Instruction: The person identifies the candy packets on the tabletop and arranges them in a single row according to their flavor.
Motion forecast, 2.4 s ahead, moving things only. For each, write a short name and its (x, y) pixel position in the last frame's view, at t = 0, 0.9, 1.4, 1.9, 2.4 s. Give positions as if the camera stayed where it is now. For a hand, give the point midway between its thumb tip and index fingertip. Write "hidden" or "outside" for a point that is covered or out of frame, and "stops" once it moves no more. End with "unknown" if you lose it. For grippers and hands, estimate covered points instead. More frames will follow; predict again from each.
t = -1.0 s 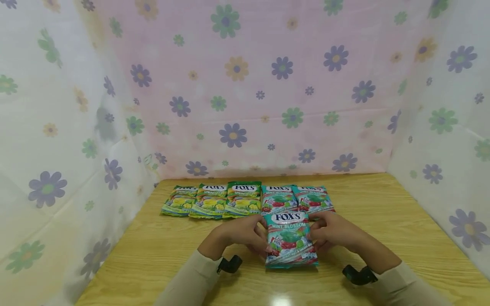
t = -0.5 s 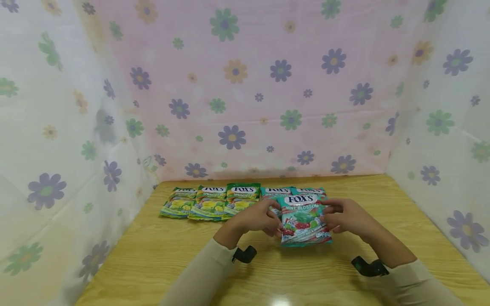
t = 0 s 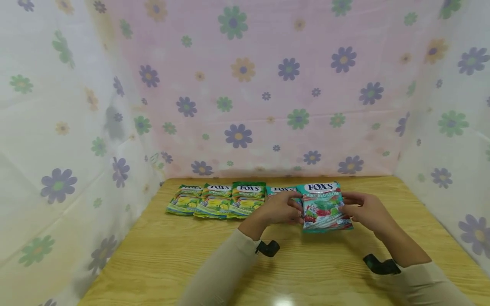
teal Fox's Mint Blossom candy packet: (324, 207) (342, 195) (347, 196) (352, 200) (354, 203)
left hand: (298, 203) (321, 194) (328, 197) (335, 201) (339, 203)
right hand: (334, 200) (352, 189) (360, 191) (365, 195) (368, 200)

